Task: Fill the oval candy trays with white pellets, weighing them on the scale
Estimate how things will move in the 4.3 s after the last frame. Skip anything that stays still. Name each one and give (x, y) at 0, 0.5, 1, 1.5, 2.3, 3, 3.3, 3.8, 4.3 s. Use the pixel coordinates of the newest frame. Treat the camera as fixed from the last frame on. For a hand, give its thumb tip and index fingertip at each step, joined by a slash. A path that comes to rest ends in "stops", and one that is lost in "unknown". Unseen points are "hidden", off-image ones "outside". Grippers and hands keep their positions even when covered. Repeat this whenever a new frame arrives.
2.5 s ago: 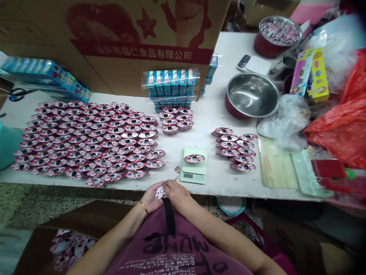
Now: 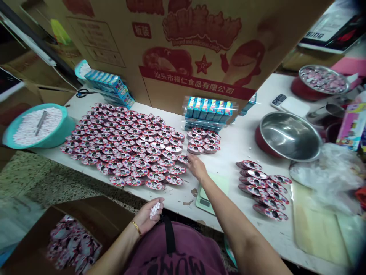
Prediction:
handful of white pellets: (155, 210) (161, 204) (182, 212) (184, 223) (195, 212) (174, 210) (182, 223) (194, 211) (171, 208)
pink oval candy tray: (196, 149) (207, 167) (219, 190) stops
left hand: (159, 200)/(162, 200) (164, 196)/(170, 194) (188, 205)/(194, 203) (190, 217)/(196, 216) (199, 205)/(203, 208) (179, 205)/(183, 202) (189, 222)/(193, 218) (198, 210)/(205, 205) (174, 203)/(178, 201)
right hand: (190, 161)/(189, 154) (210, 171)/(210, 172) (193, 215)/(189, 206) (195, 227)/(191, 224) (218, 208)/(213, 200) (218, 198)/(219, 187) (189, 221)/(186, 217) (222, 199)/(218, 195) (232, 204)/(234, 192)

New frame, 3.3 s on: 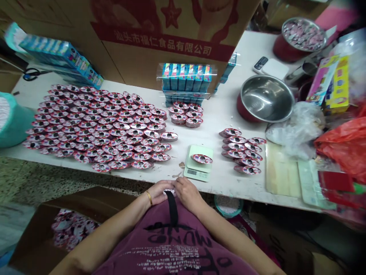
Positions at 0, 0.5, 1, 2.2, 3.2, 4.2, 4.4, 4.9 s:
handful of white pellets: (169, 192) (179, 180) (158, 182) hidden (167, 181) (151, 177) (149, 180) (163, 174)
pink oval candy tray: (194, 121) (194, 121) (194, 121) (194, 121) (194, 121) (194, 121) (192, 122) (198, 154)
left hand: (175, 189)/(179, 186) (182, 178)/(189, 173) (161, 177)/(165, 175) unknown
right hand: (175, 189)/(172, 186) (204, 165)/(200, 162) (214, 168)/(215, 157) (184, 184)/(182, 182) (224, 166)/(221, 162) (173, 155)/(172, 147) (195, 127)/(194, 123) (204, 159)/(203, 159)

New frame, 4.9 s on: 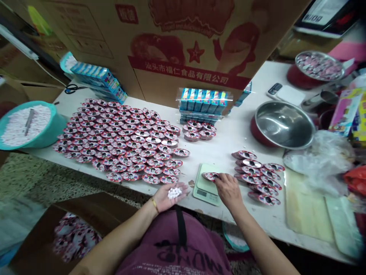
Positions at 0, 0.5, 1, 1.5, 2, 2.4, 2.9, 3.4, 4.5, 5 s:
handful of white pellets: (174, 192) (179, 205) (182, 206) (200, 188) (189, 212) (192, 206) (181, 205) (173, 203) (141, 205) (171, 196)
pink oval candy tray: (210, 176) (218, 181) stops
pink oval candy tray: (192, 136) (192, 136) (192, 136) (192, 136) (192, 136) (192, 136) (192, 136) (192, 136) (190, 136) (212, 178)
left hand: (175, 185)/(182, 185) (184, 197)/(188, 197) (188, 200)/(190, 201) (203, 181)/(208, 181) (194, 208)/(201, 205) (197, 204)/(204, 201) (186, 202)/(190, 198) (178, 197)/(181, 194) (147, 196)/(149, 192) (175, 191)/(180, 190)
right hand: (217, 181)/(216, 181) (187, 209)/(183, 203) (189, 209)/(185, 205) (223, 183)/(219, 180) (197, 216)/(193, 212) (212, 202)/(208, 199) (235, 206)/(230, 200) (224, 191)/(229, 178) (192, 139)/(192, 138) (218, 185)/(217, 185)

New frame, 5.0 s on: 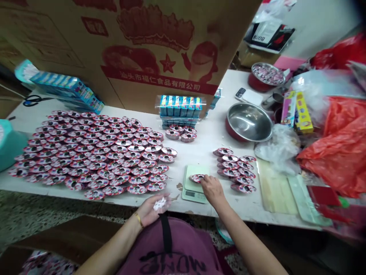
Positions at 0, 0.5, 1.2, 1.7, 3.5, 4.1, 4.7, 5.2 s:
handful of white pellets: (160, 203) (167, 214) (177, 204) (174, 203) hidden (168, 208) hidden hidden
pink oval candy tray: (197, 178) (202, 180) (202, 180) (198, 178) (204, 183) (202, 182) (202, 182) (193, 191)
left hand: (163, 198)/(167, 196) (170, 203)/(175, 203) (180, 196)/(187, 196) (177, 192)/(180, 197) unknown
right hand: (203, 183)/(202, 184) (177, 215)/(173, 212) (203, 190)/(200, 187) (196, 185)/(194, 174) (183, 206)/(178, 201) (205, 186)/(206, 174) (204, 179)/(203, 170) (202, 182)/(194, 179)

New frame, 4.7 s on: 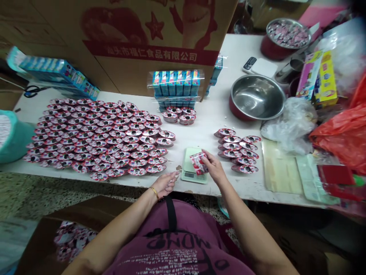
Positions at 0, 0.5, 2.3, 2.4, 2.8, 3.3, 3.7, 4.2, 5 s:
handful of white pellets: hidden hidden hidden hidden (164, 190) (141, 194) (135, 195) (131, 197) (163, 184)
pink oval candy tray: (198, 163) (188, 171) (197, 163) (197, 163) (194, 160) (166, 127) stops
pink oval candy tray: (170, 116) (170, 116) (170, 116) (170, 116) (170, 116) (170, 116) (169, 117) (169, 117) (194, 163)
left hand: (175, 174)/(179, 174) (182, 173)/(180, 177) (174, 186)/(178, 190) (175, 186)/(177, 190) (169, 181)/(170, 185) (145, 184)/(146, 187) (139, 185)/(140, 187) (135, 186)/(136, 189) (165, 177)/(170, 176)
right hand: (200, 160)/(200, 151) (197, 162)/(190, 160) (170, 195)/(168, 199) unknown

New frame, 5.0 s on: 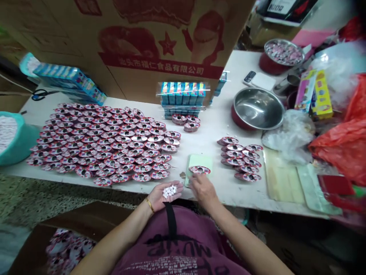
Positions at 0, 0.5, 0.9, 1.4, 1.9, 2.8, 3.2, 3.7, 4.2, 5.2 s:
handful of white pellets: (169, 191) (172, 200) (174, 198) (176, 193) (172, 199) (155, 197) (146, 195) (136, 198) (153, 169) (140, 184)
pink oval candy tray: (200, 170) (200, 170) (200, 170) (200, 170) (200, 170) (200, 170) (197, 165) (169, 127) stops
left hand: (171, 184)/(177, 183) (175, 191)/(178, 193) (178, 190)/(181, 191) (179, 186)/(185, 186) (177, 193)/(182, 191) (160, 191)/(163, 187) (150, 189)/(153, 185) (140, 189)/(144, 185) (156, 164)/(160, 159) (141, 178)/(145, 172)
right hand: (189, 185)/(186, 179) (180, 201)/(175, 197) (184, 197)/(181, 195) (204, 176)/(201, 172) (202, 192)/(196, 192) (204, 179)/(206, 161) (199, 168)/(198, 159) (170, 126)/(172, 121) (157, 166)/(155, 165) (178, 120)/(178, 122)

